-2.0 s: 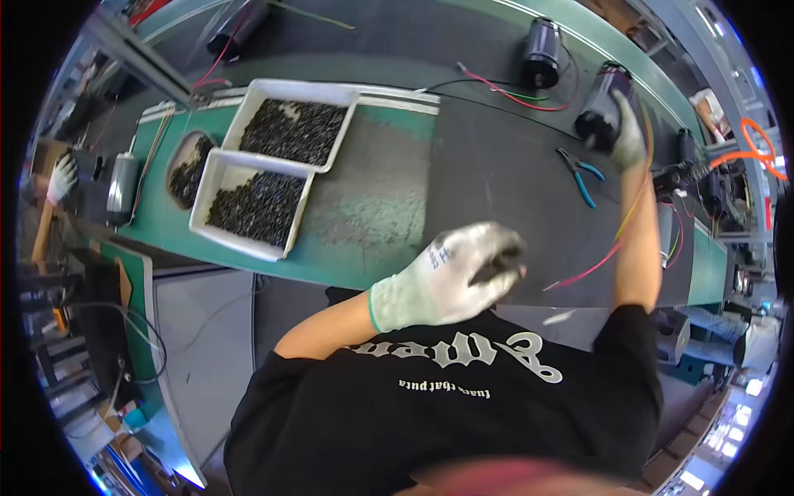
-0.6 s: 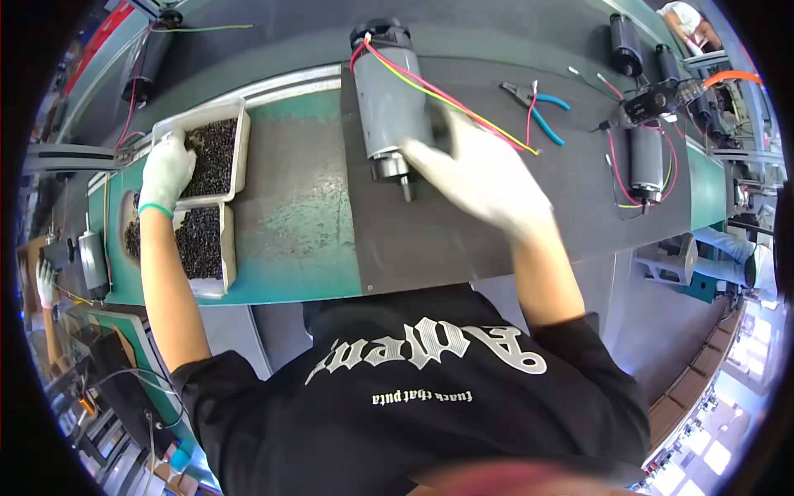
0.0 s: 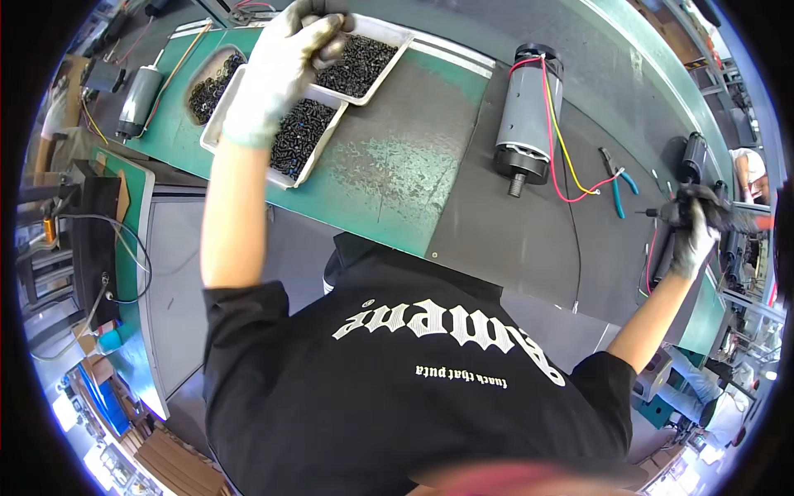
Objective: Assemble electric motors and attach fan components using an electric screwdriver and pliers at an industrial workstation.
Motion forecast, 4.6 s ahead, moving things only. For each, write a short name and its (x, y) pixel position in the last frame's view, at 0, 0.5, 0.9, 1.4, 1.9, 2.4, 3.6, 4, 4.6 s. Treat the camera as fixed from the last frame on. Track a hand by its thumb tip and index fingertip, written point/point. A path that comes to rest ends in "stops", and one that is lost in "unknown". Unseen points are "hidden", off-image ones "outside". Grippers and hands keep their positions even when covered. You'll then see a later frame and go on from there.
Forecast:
grey cylindrical motor with wires: (528, 117) (528, 117) (528, 117) (528, 117) (518, 159) (520, 159) (526, 113) stops
grey power screwdriver: (695, 213) (682, 220) (663, 229) (620, 236) (625, 205) (609, 196) (643, 230) (654, 237) (642, 228)
left hand: (334, 29)/(341, 20) (510, 147)/(539, 145) (529, 170)/(540, 168) (518, 205)/(522, 225) (507, 183)/(523, 197) (504, 186)/(522, 198) (254, 94)/(247, 88) (245, 111)/(237, 91) (516, 179)/(534, 190)

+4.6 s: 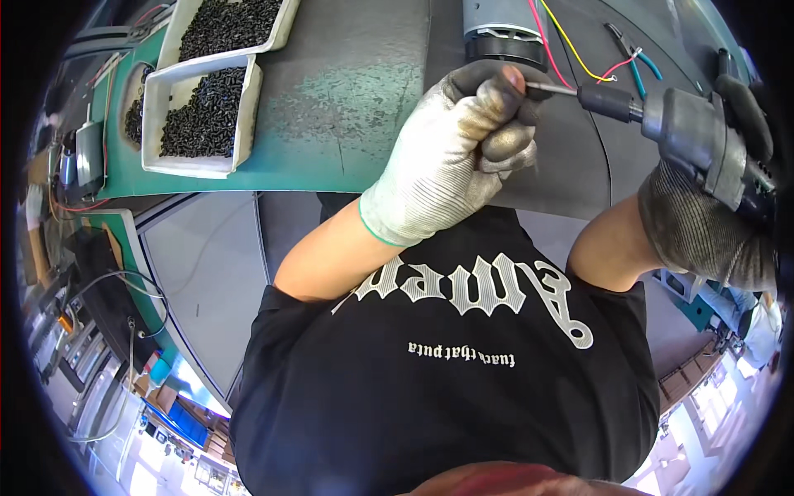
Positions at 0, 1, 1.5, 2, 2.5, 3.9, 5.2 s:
grey cylindrical motor with wires: (502, 25) (522, 37) (517, 23) outside stops
grey power screwdriver: (701, 143) (635, 82) (657, 69) (732, 92) (738, 103) stops
blue-handled pliers: (633, 57) (633, 57) (633, 57) (633, 57) (663, 75) (709, 108) outside
left hand: (504, 75)/(536, 88) (529, 91)/(535, 107) (525, 83)/(532, 100) (456, 113)/(433, 110) (141, 85)/(135, 89) (180, 24)/(181, 11) outside

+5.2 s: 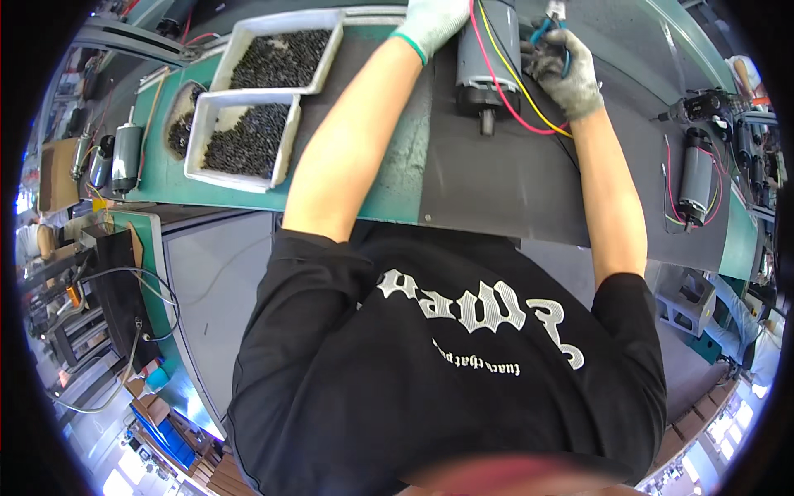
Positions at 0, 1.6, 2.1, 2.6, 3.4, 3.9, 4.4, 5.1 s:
grey cylindrical motor with wires: (488, 60) (512, 120) outside (661, 23) (661, 23) (661, 23) hidden hidden
grey cylindrical motor with wires: outside outside outside outside (490, 40) stops
grey power screwdriver: (707, 107) (707, 107) (707, 107) (707, 107) (707, 107) (715, 138) (692, 120) (670, 137)
blue-handled pliers: (553, 25) hidden (619, 86) stops
left hand: outside (649, 137)/(626, 19) (367, 236)/(369, 195) (282, 47)/(268, 45) (267, 47)/(263, 35) (359, 50)/(384, 65) (485, 87)/(508, 81) (510, 112)/(525, 117)
right hand: (545, 38)/(536, 35) (563, 141)/(561, 92) outside outside (681, 130)/(699, 149) (728, 131)/(726, 93) (697, 138)/(696, 104) (692, 137)/(685, 97)

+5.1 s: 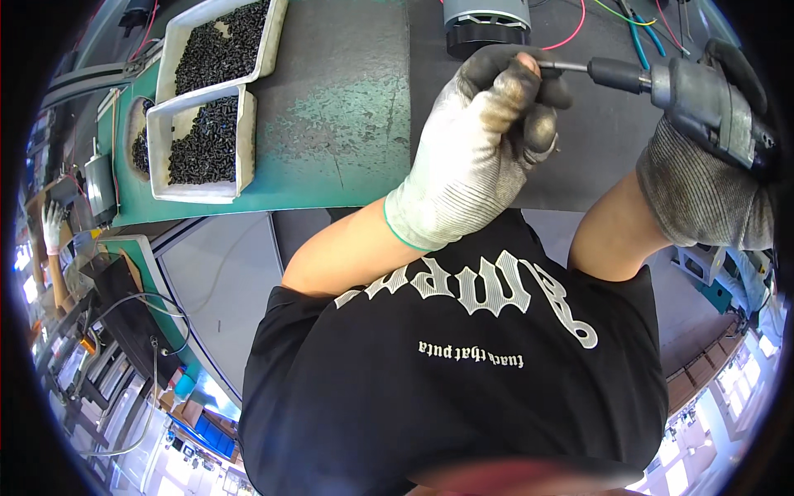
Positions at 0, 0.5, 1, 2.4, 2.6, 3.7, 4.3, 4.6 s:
grey cylindrical motor with wires: (486, 21) (489, 30) (492, 26) outside stops
grey power screwdriver: (707, 105) (658, 89) (631, 67) (710, 79) (689, 108) (722, 139) (698, 134) (680, 122)
left hand: (515, 64)/(537, 71) (478, 78)/(501, 85) (500, 80)/(518, 85) (513, 74)/(528, 98) (226, 117)/(218, 122) (512, 69)/(545, 65) (534, 108)/(536, 106) (530, 104)/(538, 139)
right hand: (735, 115)/(727, 66) (716, 94)/(703, 50) (699, 63)/(675, 18) unknown

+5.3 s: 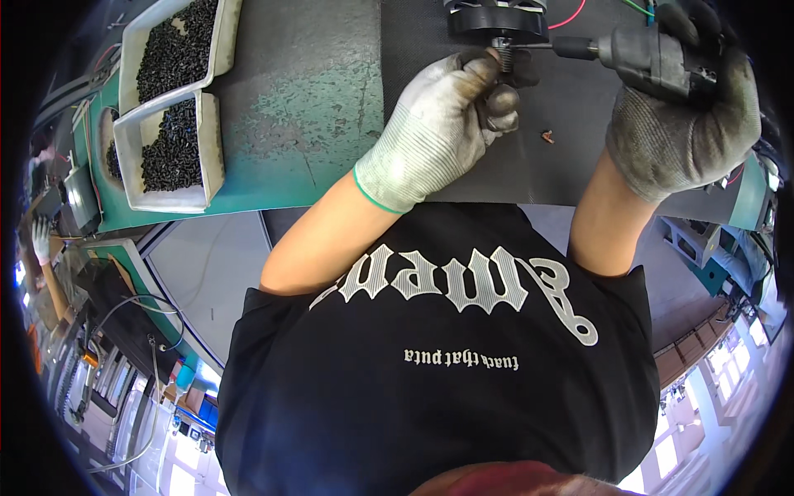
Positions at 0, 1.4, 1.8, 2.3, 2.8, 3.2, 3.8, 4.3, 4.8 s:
grey cylindrical motor with wires: (496, 17) outside outside outside outside outside outside outside outside
blue-handled pliers: (649, 10) (670, 33) (665, 39) (672, 52) (669, 59) (745, 154) (669, 61) (662, 63) hidden
left hand: (494, 58)/(512, 59) (430, 99)/(409, 94) (98, 163)/(95, 158) (112, 130)/(106, 130) (103, 141)/(99, 137) (93, 147)/(91, 142) outside outside unknown
right hand: (671, 21)/(658, 6) (655, 25)/(687, 29) (663, 52)/(686, 34) (673, 64)/(699, 50) (665, 69)/(696, 62) (731, 144)/(738, 141) unknown

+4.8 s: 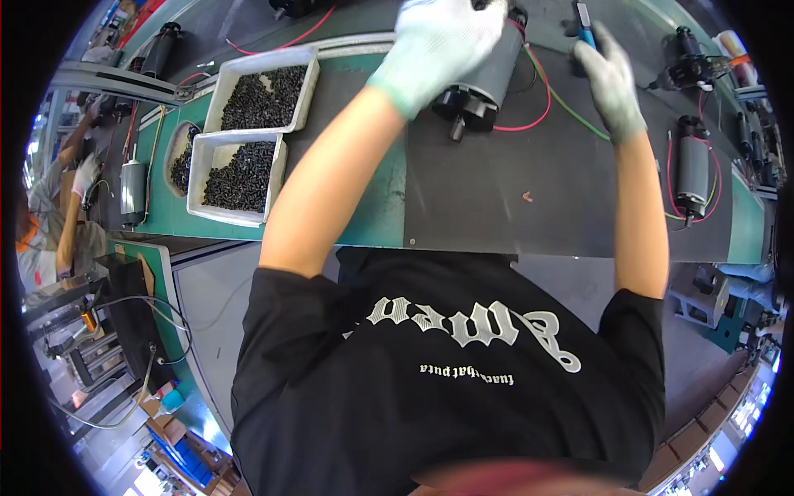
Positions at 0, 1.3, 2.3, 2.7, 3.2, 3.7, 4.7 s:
grey cylindrical motor with wires: (486, 72) (496, 118) outside (593, 4) stops
grey cylindrical motor with wires: (293, 6) (293, 6) (293, 6) outside (424, 23) (462, 72) (462, 72)
grey power screwdriver: (692, 72) (692, 72) (692, 72) (692, 72) (692, 72) (677, 90) (632, 125)
blue-handled pliers: (584, 30) (620, 57) (616, 75) (614, 82) stops
left hand: (503, 9)/(477, 3) (520, 211)/(514, 54) (478, 210)/(485, 192) (465, 151)/(451, 134) (555, 223)/(540, 201) (253, 73)/(244, 70) (390, 118)/(403, 89)
right hand: (580, 53)/(572, 40) (603, 56)/(619, 31) outside outside/(341, 2) (471, 54)/(481, 76) (673, 105)/(671, 95) (685, 120)/(682, 83)

